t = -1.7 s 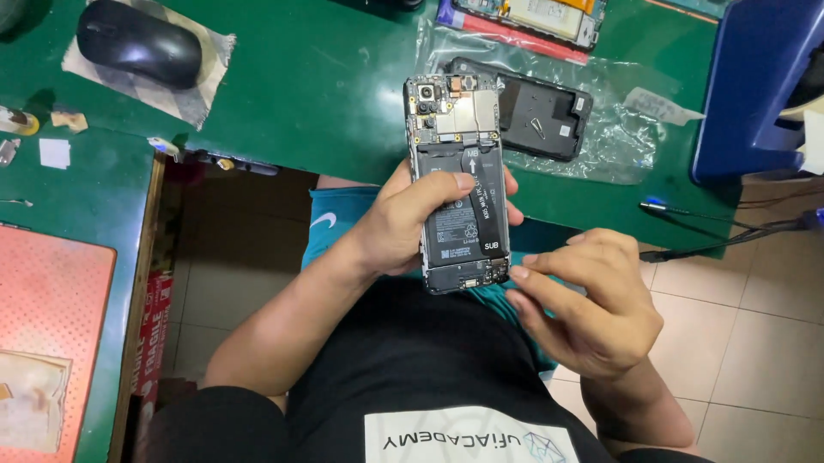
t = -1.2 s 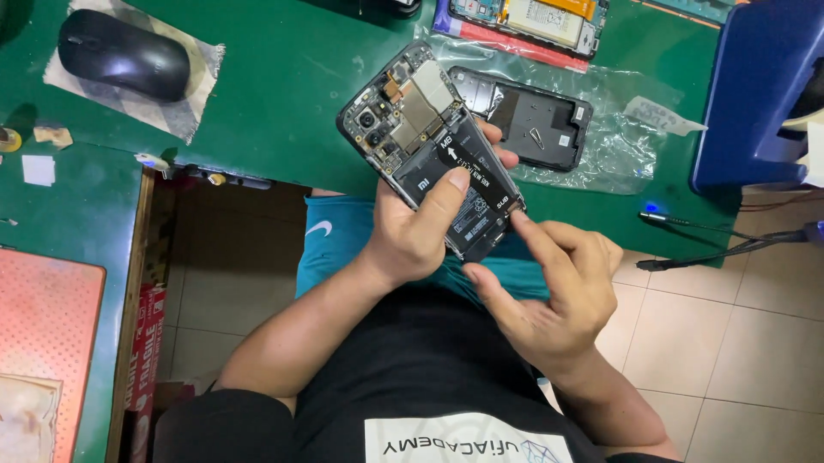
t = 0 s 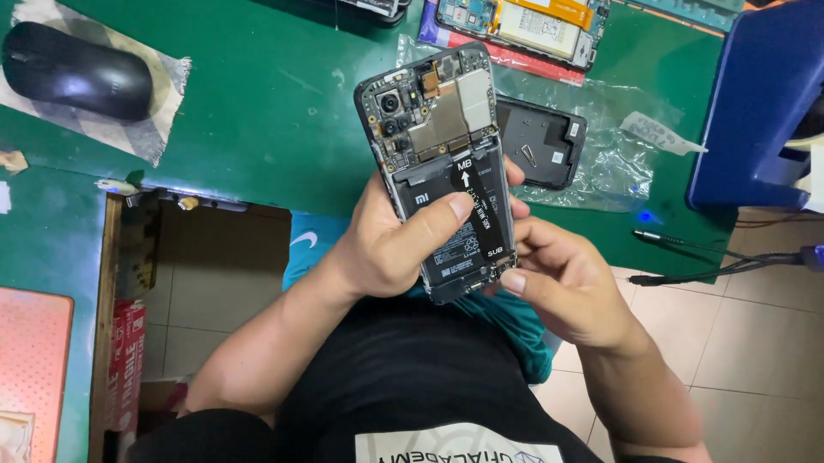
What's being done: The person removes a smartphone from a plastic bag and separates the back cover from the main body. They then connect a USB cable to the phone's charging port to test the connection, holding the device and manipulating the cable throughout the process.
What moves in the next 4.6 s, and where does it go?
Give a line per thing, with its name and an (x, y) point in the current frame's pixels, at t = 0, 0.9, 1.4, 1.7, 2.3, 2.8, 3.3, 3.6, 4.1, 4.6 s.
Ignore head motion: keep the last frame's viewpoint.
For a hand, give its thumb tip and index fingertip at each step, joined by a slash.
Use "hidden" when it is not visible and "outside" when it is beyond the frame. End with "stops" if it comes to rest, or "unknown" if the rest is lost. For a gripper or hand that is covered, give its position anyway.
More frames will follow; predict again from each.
opened smartphone with exposed black battery: (438, 172) (464, 200) (472, 204) (472, 209) (491, 225) (499, 244) (466, 221) (458, 210) (431, 200) (418, 203)
black flex ribbon cable marked MB/SUB: (480, 208) (485, 213) (496, 212) (499, 235) (516, 241) (520, 255) (498, 252) (492, 235) (568, 284) (573, 275)
left hand: (468, 200)/(505, 176) (470, 193)/(517, 197) (473, 186)/(524, 203) (494, 226)/(524, 211) (503, 242)/(525, 232) (509, 262)/(517, 230) (493, 246)/(522, 221) (482, 238)/(514, 202) (499, 242)/(428, 105) (479, 236)/(404, 106)
right hand: (507, 278)/(492, 258) (507, 306)/(483, 296) (510, 306)/(488, 297) (560, 283)/(582, 296) (483, 322)/(543, 323) (513, 319)/(527, 313) (559, 297)/(595, 297) (526, 288)/(533, 258) (534, 276)/(551, 270) (541, 276)/(560, 265)

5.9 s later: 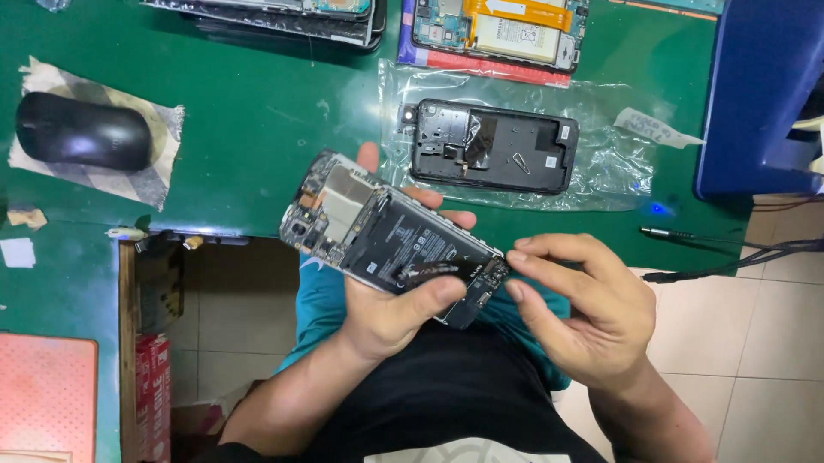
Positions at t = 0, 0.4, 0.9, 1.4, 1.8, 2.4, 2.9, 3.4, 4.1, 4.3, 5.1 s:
opened smartphone with exposed black battery: (397, 240) (389, 271) (393, 284) (402, 266) (409, 259) (409, 265) (417, 262) (412, 274) (409, 270) (412, 266) (414, 260)
black flex ribbon cable marked MB/SUB: (435, 269) (424, 271) (430, 277) (435, 265) (427, 274) (430, 278) (438, 269) (436, 288) (430, 284) (431, 279) (434, 271)
left hand: (448, 283)/(367, 158) (450, 271)/(360, 194) (448, 277)/(365, 208) (450, 273)/(365, 195) (456, 268)/(380, 189) (462, 270)/(393, 191) (472, 278)/(409, 189) (459, 286)/(391, 197) (456, 281)/(390, 194) (454, 276)/(391, 187) (459, 268)/(396, 189)
right hand: (517, 281)/(524, 263) (705, 339)/(627, 270) (699, 316)/(605, 241) (494, 276)/(508, 273) (501, 289)/(511, 299) (495, 287)/(507, 291) (500, 286)/(506, 292) (517, 307)/(513, 313) (505, 314)/(520, 318) (509, 307)/(525, 317) (488, 290)/(495, 277)

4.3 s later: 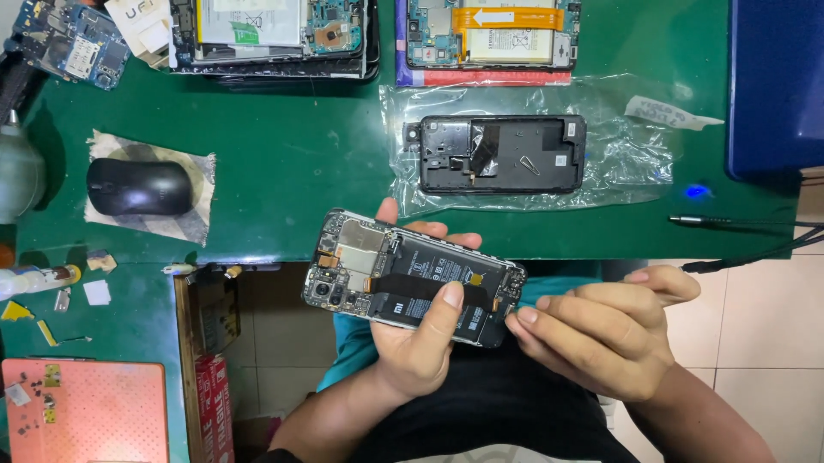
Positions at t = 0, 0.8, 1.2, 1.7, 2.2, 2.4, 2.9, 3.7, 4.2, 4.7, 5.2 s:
opened smartphone with exposed black battery: (413, 279) (415, 273) (419, 279) (426, 289) (422, 295) (421, 302) (421, 318) (427, 285) (425, 277) stops
black flex ribbon cable marked MB/SUB: (433, 291) (437, 283) (449, 305) (458, 295) (440, 300) (448, 305) (452, 316) (448, 285) (457, 277) (460, 274) (460, 271)
left hand: (452, 286)/(389, 207) (459, 278)/(394, 208) (463, 305)/(389, 211) (475, 307)/(399, 218) (463, 299)/(391, 226) (470, 305)/(395, 234) (472, 316)/(397, 256) (469, 295)/(407, 209) (474, 287)/(427, 201) stops
right hand: (516, 311)/(531, 320) (493, 296)/(498, 283) (515, 313)/(521, 311) (528, 306)/(531, 306) (537, 305)/(541, 265) (520, 313)/(523, 285) (522, 314)/(523, 289) (534, 325)/(521, 266) (544, 316)/(525, 303) stops

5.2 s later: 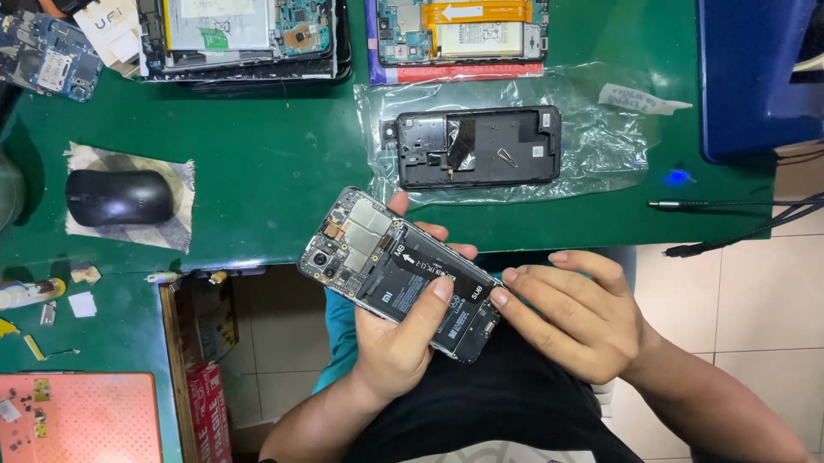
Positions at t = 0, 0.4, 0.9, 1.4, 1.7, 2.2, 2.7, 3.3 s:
opened smartphone with exposed black battery: (402, 275) (402, 274) (404, 277) (406, 279) (404, 280) (424, 287) (438, 302) (439, 294)
black flex ribbon cable marked MB/SUB: (436, 269) (434, 268) (437, 271) (438, 274) (433, 287) (454, 303) (466, 315) hidden
left hand: (445, 281)/(401, 204) (443, 276)/(401, 205) (448, 284)/(404, 205) (446, 287)/(409, 208) (440, 298)/(407, 207) (458, 312)/(446, 216) (469, 317)/(473, 258) (464, 317)/(477, 282)
right hand: (518, 305)/(500, 298) (520, 304)/(492, 296) (526, 315)/(503, 296) (515, 320)/(497, 302) (512, 335)/(494, 297) (488, 342)/(490, 362) (486, 397)/(475, 290) (458, 394)/(454, 288)

